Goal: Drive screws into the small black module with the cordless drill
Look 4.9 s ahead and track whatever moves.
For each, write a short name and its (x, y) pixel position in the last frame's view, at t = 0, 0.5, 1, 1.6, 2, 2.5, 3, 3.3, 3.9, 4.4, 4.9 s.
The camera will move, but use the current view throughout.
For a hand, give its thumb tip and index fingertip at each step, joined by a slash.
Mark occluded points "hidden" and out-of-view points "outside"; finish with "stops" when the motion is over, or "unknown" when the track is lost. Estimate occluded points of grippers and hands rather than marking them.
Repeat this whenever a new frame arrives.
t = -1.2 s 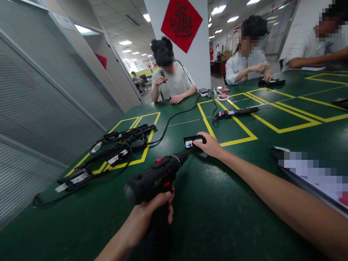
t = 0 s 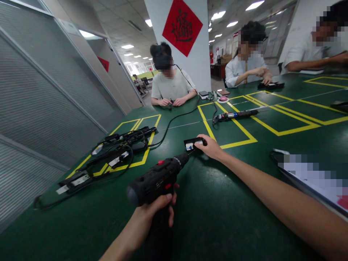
black and red cordless drill: (156, 183) (156, 183) (156, 183) (155, 184) (155, 184) (156, 183) (155, 184) (155, 183) (155, 183) (157, 186) (137, 198)
left hand: (173, 192)/(177, 186) (172, 192)/(176, 189) (172, 192)/(175, 192) (172, 192)/(175, 193) (171, 193)/(175, 191) (171, 192)/(175, 191) (171, 193)/(175, 191) (172, 193)/(175, 191) (171, 193)/(174, 193) (172, 196)/(177, 192) (165, 205)/(166, 188)

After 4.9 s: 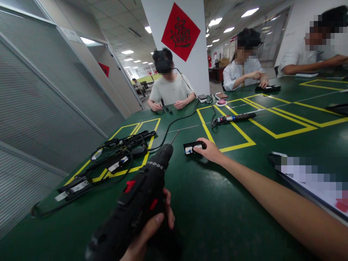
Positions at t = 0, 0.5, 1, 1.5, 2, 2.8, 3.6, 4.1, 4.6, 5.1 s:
black and red cordless drill: (137, 204) (142, 200) (155, 199) (155, 191) (156, 191) (156, 190) (156, 190) (156, 190) (156, 189) (158, 188)
left hand: (165, 211)/(166, 194) (159, 212)/(171, 194) (171, 211)/(177, 203) (170, 202)/(175, 198) (171, 201)/(174, 196) (171, 201)/(176, 199) (171, 199)/(178, 192) (171, 200)/(176, 199) stops

